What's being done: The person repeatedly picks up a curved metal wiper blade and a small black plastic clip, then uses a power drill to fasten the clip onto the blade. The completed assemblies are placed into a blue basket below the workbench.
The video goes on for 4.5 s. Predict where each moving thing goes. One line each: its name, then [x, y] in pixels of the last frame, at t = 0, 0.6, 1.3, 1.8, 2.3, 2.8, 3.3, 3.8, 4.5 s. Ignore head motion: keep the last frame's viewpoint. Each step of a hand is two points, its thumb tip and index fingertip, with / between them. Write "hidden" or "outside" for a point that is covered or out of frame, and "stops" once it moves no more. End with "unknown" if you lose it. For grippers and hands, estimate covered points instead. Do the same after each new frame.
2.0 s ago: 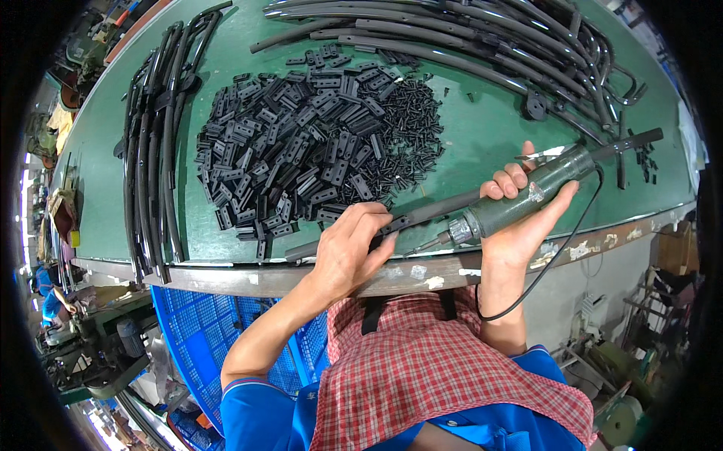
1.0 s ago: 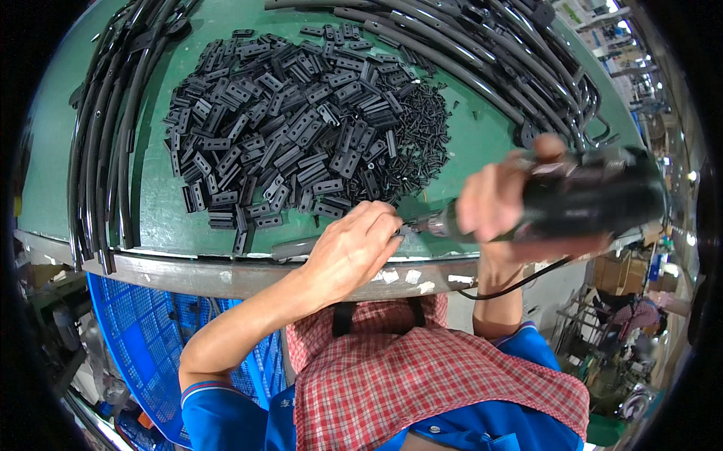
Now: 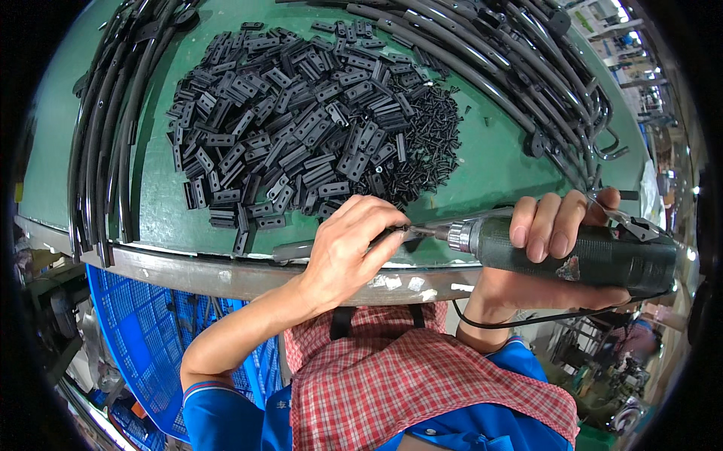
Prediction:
green corded electric screwdriver: [559, 248] [556, 234] [559, 237] [542, 221] [539, 279] [564, 251] [526, 241] [526, 252] [526, 241]
curved dark metal tube: [469, 219] [458, 220] [463, 223] [449, 229] [425, 227] [475, 221] [111, 49] outside hidden
small black plastic clip: hidden hidden [422, 230] [406, 234] [401, 234] [422, 230] hidden hidden hidden
left hand: [398, 238]/[402, 219] [398, 240]/[410, 221] [399, 248]/[410, 231] [403, 260]/[410, 219] [392, 247]/[391, 226] [403, 247]/[406, 222] [100, 124]/[93, 115] [166, 14]/[159, 17] [436, 113]/[407, 134]
right hand: [623, 312]/[609, 172] [619, 274]/[595, 159] [613, 269]/[589, 169] [605, 238]/[577, 168] [537, 338]/[525, 170] [605, 259]/[584, 206] [556, 243]/[541, 214] [548, 252]/[534, 224] [548, 244]/[533, 215]

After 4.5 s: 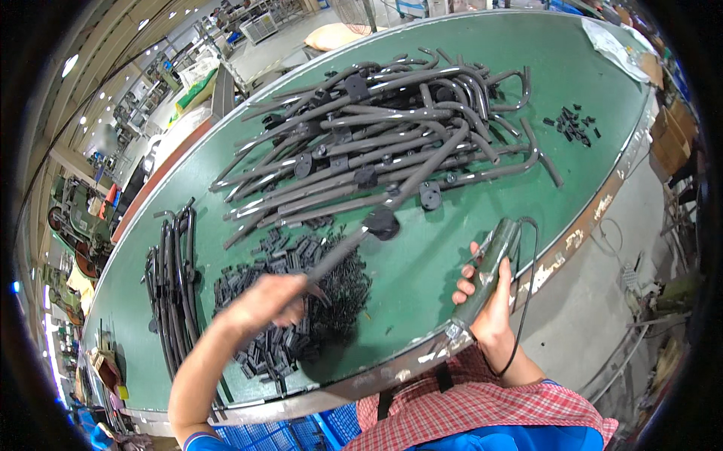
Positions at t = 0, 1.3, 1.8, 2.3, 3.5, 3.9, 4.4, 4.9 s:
green corded electric screwdriver: [486, 274] [451, 288] [441, 302] [394, 312] [418, 294] [418, 297] [415, 291] [306, 351]
curved dark metal tube: [382, 216] [419, 279] [404, 290] [385, 313] [385, 313] [385, 313] [393, 302] [373, 335]
small black plastic clip: hidden hidden hidden hidden hidden [318, 310] [358, 341] [363, 341]
left hand: [307, 277]/[315, 292] [349, 331]/[348, 320] [366, 358]/[357, 334] [360, 353]/[359, 339] [315, 312]/[307, 302] [324, 318]/[316, 307] [362, 348]/[350, 339] [365, 349]/[354, 340]
right hand: [509, 257]/[477, 247] [483, 285]/[438, 235] [507, 305]/[431, 228] [444, 317]/[376, 238] [446, 261]/[398, 260] [443, 266]/[397, 264] [462, 275]/[386, 240] [308, 372]/[286, 306]

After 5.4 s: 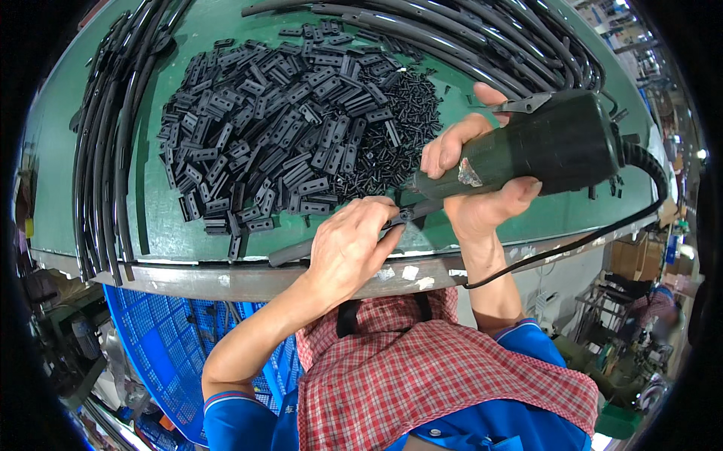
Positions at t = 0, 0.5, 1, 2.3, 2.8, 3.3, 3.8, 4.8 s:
green corded electric screwdriver: [520, 152] [552, 203] [550, 195] [546, 205] [544, 216] [553, 175] [546, 203] [549, 230]
curved dark metal tube: [433, 206] [427, 205] [426, 209] [418, 209] [420, 208] [426, 207] [406, 217] [115, 73]
left hand: [398, 231]/[393, 214] [393, 223]/[394, 201] [392, 227]/[391, 213] [368, 204]/[374, 191] [368, 205]/[376, 193] [372, 209]/[381, 190] [364, 214]/[376, 199] [106, 201]/[94, 189]
right hand: [573, 196]/[487, 80] [628, 252]/[576, 107] [624, 235]/[560, 99] [625, 266]/[560, 92] [599, 312]/[539, 113] [614, 231]/[533, 80] [618, 245]/[576, 111] [578, 228]/[565, 195]

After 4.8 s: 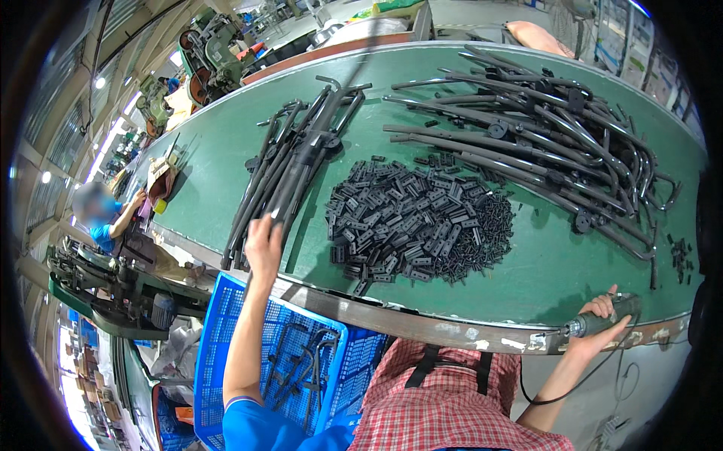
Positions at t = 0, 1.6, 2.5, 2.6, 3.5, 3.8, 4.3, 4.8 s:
green corded electric screwdriver: [601, 318] [591, 304] [603, 318] [603, 319] [550, 295] [547, 294] [551, 294] [556, 277]
curved dark metal tube: hidden [546, 162] [536, 215] [537, 237] [513, 289] [513, 289] [517, 289] [508, 287]
small black plastic clip: hidden hidden hidden hidden hidden [454, 234] [478, 294] [484, 293]
left hand: [278, 225]/[271, 213] [432, 136]/[430, 131] [371, 280]/[373, 267] [391, 283]/[392, 269] [431, 251]/[452, 241] [440, 251]/[454, 241] [473, 302]/[480, 285] [478, 302]/[483, 286]
right hand: [627, 311]/[617, 284] [614, 304]/[600, 281] [629, 316]/[617, 288] [630, 315]/[617, 286] [585, 285]/[548, 255] [582, 283]/[547, 256] [587, 283]/[552, 254] [580, 329]/[560, 216]

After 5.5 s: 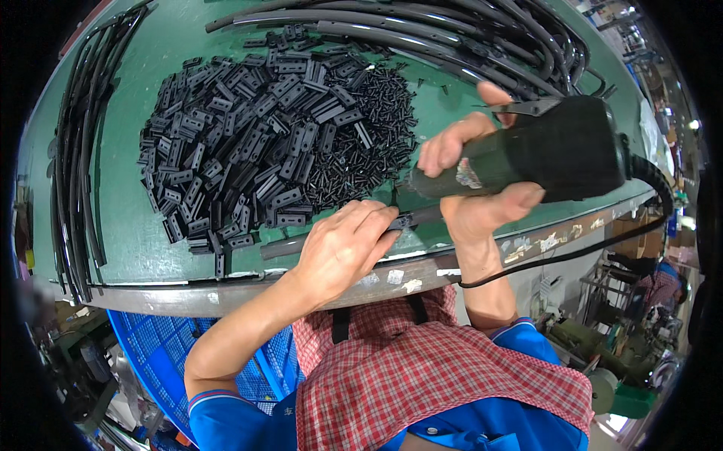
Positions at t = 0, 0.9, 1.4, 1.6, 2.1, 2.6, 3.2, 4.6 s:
green corded electric screwdriver: [525, 156] [555, 205] [556, 196] [570, 216] [530, 250] [541, 170] [543, 233] [548, 173]
curved dark metal tube: [433, 213] [424, 215] [424, 215] [424, 215] [417, 216] [439, 220] [487, 216] [442, 224]
left hand: [393, 237]/[392, 212] [359, 197]/[372, 186] [371, 217]/[390, 195] [383, 241]/[378, 200] [381, 241]/[378, 213] [386, 239]/[380, 216] [359, 239]/[388, 219] [366, 243]/[381, 214]
right hand: [566, 215]/[489, 81] [623, 269]/[588, 110] [625, 228]/[591, 115] [640, 261]/[598, 123] [589, 355]/[548, 119] [619, 214]/[537, 98] [583, 235]/[549, 187] [616, 224]/[514, 83]

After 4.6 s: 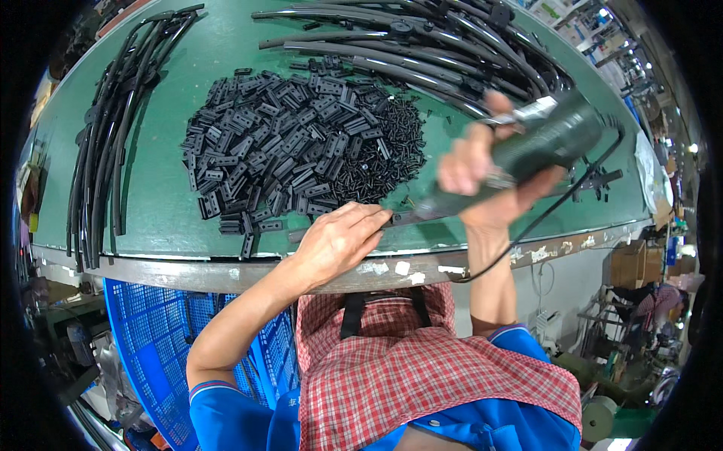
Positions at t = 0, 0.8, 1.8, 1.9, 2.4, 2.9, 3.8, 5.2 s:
green corded electric screwdriver: [514, 158] [531, 233] [553, 254] [556, 258] [500, 209] [505, 205] [566, 211] [505, 209]
curved dark metal tube: [441, 211] [132, 87] hidden hidden hidden hidden hidden hidden
curved dark metal tube: hidden hidden [480, 201] [479, 213] [455, 202] [494, 199] stops
left hand: [377, 237]/[392, 211] [131, 148]/[125, 141] [423, 211]/[421, 196] [410, 231]/[422, 206] [425, 203]/[431, 183] [403, 143]/[400, 137] [439, 186]/[445, 186] [337, 146]/[335, 131]
right hand: [574, 193]/[487, 100] [558, 231]/[538, 206] [572, 262]/[556, 225] [576, 268]/[559, 227] [533, 199]/[489, 170] [528, 205]/[472, 172] [609, 251]/[595, 160] [544, 206]/[512, 169]

